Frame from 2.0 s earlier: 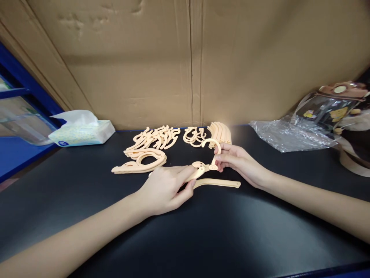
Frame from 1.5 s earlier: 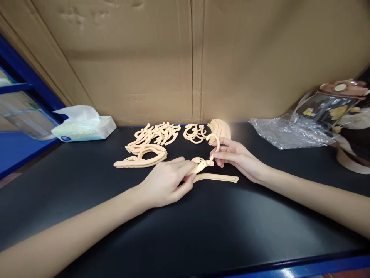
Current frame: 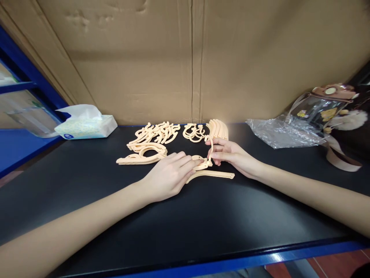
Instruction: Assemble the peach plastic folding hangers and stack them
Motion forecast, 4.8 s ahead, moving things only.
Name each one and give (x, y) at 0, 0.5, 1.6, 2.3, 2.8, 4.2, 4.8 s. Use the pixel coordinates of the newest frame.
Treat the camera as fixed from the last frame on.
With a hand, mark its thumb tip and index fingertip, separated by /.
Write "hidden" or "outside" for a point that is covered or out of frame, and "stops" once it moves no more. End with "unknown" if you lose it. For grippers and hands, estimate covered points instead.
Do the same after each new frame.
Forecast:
left hand: (196, 171)/(203, 163) (194, 171)/(202, 164) (190, 170)/(200, 167) (188, 170)/(197, 168) (192, 166)/(198, 161) (194, 169)/(199, 165) (191, 169)/(198, 166)
right hand: (210, 155)/(206, 145) (210, 157)/(206, 146) (210, 160)/(207, 149) (209, 157)/(209, 146) (206, 164)/(203, 148) (209, 153)/(208, 143) (209, 155)/(210, 144)

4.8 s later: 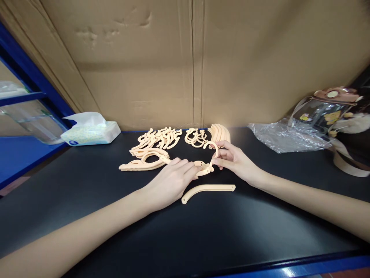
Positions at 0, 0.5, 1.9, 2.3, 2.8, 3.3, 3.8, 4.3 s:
peach plastic hanger hook: (217, 150) (217, 149) (219, 149) (217, 147) (199, 141) (195, 146) (188, 144) (194, 149)
peach plastic hanger arm: (201, 173) (201, 173) (200, 168) (198, 167) (187, 170) (176, 186) (171, 187) (170, 189)
peach plastic hanger arm: (208, 188) (208, 188) (208, 188) (208, 188) (206, 187) (202, 180) (206, 177) (210, 174)
left hand: (194, 176)/(201, 172) (195, 176)/(200, 172) (195, 172)/(199, 165) (191, 172)/(201, 158) (190, 173)/(196, 158) (198, 173)/(196, 162) (192, 157)/(194, 166) (195, 159)/(197, 173)
right hand: (211, 161)/(212, 149) (212, 160)/(210, 144) (214, 154)/(216, 149) (213, 155)/(213, 145) (206, 191)/(202, 180) (211, 176)/(206, 181) (209, 180)/(211, 186) (207, 178)/(212, 179)

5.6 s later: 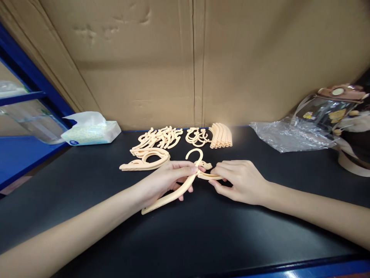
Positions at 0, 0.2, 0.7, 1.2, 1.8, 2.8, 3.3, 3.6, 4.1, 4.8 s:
peach plastic hanger hook: (200, 152) (200, 152) (199, 152) (200, 152) (202, 156) (208, 157) (210, 157) (211, 157) (213, 163) (214, 163)
peach plastic hanger arm: (172, 196) (172, 199) (171, 201) (171, 197) (171, 199) (183, 181) (186, 184) (187, 184) (155, 178) (155, 178)
peach plastic hanger arm: (213, 177) (213, 179) (211, 184) (213, 180) (210, 184) (210, 186) (210, 186) (209, 184) (216, 185) (220, 168)
left hand: (201, 169)/(205, 174) (201, 168)/(203, 174) (202, 173)/(206, 176) (200, 173)/(207, 172) (202, 176)/(207, 176) (201, 177)/(195, 194) (203, 195)/(190, 193) (204, 195)/(188, 193) (206, 193)/(195, 191) (206, 192)/(194, 192)
right hand: (212, 179)/(217, 181) (213, 180)/(215, 181) (211, 188)/(215, 185) (210, 183)/(213, 180) (212, 188)/(215, 184) (210, 191)/(221, 188) (210, 190)/(221, 187) (210, 189)/(221, 188) (208, 189)/(221, 186) (216, 180)/(212, 179)

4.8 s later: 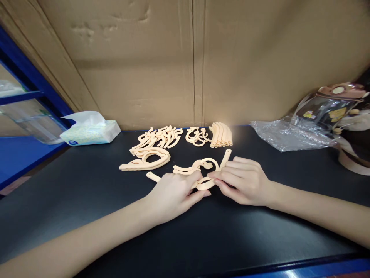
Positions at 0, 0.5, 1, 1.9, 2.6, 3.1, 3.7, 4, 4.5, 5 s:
peach plastic hanger hook: (214, 162) (208, 158) (206, 155) (213, 161) (216, 165) (215, 161) (212, 157) (215, 159) (218, 155) (218, 153)
peach plastic hanger arm: (155, 178) (157, 177) (202, 189) (215, 180) (215, 177) (208, 178) (206, 181) (206, 178) (208, 173) (208, 171)
peach plastic hanger arm: (221, 168) (214, 160) (214, 155) (216, 155) (213, 156) (218, 156) (221, 149) (222, 153) (225, 148) (225, 144)
small peach hanger end extension: (183, 172) (183, 172) (183, 172) hidden hidden hidden (196, 172) (193, 166) (195, 162) (195, 166)
left hand: (207, 191)/(195, 192) (206, 192)/(197, 190) (206, 194)/(200, 191) (202, 181)/(202, 179) (196, 175)/(206, 166) (197, 174)/(200, 170) (195, 173)/(199, 171) (188, 169)/(196, 166) (189, 166)/(196, 165) (197, 169)/(197, 173)
right hand: (217, 180)/(213, 179) (213, 178)/(210, 174) (219, 166)/(216, 169) (229, 158)/(218, 156) (221, 164)/(216, 162) (212, 180)/(215, 179) (211, 183)/(217, 184) (212, 182)/(217, 180) (212, 177)/(212, 173) (212, 175)/(210, 168)

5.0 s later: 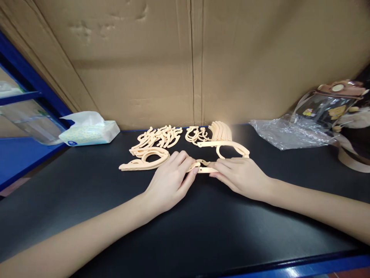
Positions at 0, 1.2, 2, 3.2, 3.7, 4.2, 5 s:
peach plastic hanger arm: (208, 170) (208, 175) (208, 176) (206, 177) (205, 177) (206, 177) (214, 178)
small peach hanger end extension: (195, 165) (195, 176) (196, 177) (194, 179) (193, 180) (193, 179) (202, 185)
left hand: (197, 168)/(197, 172) (203, 180)/(194, 174) (199, 178)/(189, 178) (199, 180)/(189, 181) (197, 180)/(190, 180) (197, 180)/(192, 181) (196, 182)/(196, 188)
right hand: (212, 174)/(209, 167) (212, 177)/(211, 172) (213, 179)/(210, 173) (212, 180)/(212, 176) (211, 179)/(208, 174) (212, 179)/(207, 173) (209, 183)/(211, 182)

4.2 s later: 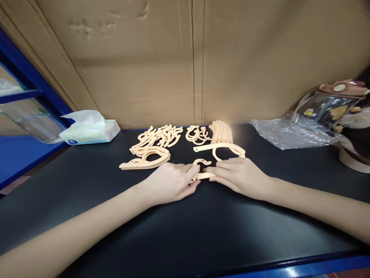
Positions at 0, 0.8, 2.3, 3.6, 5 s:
peach plastic hanger arm: (206, 176) (215, 178) (216, 177) (210, 176) (209, 175)
small peach hanger end extension: (194, 178) (202, 184) (196, 183) (193, 183) (195, 175)
left hand: (198, 179)/(192, 180) (196, 182)/(196, 187) (207, 185)/(201, 186) (197, 183)/(196, 182) (203, 179)/(194, 175)
right hand: (212, 178)/(207, 172) (210, 182)/(211, 181) (208, 183)/(211, 183) (211, 180)/(215, 180) (212, 178)/(213, 174)

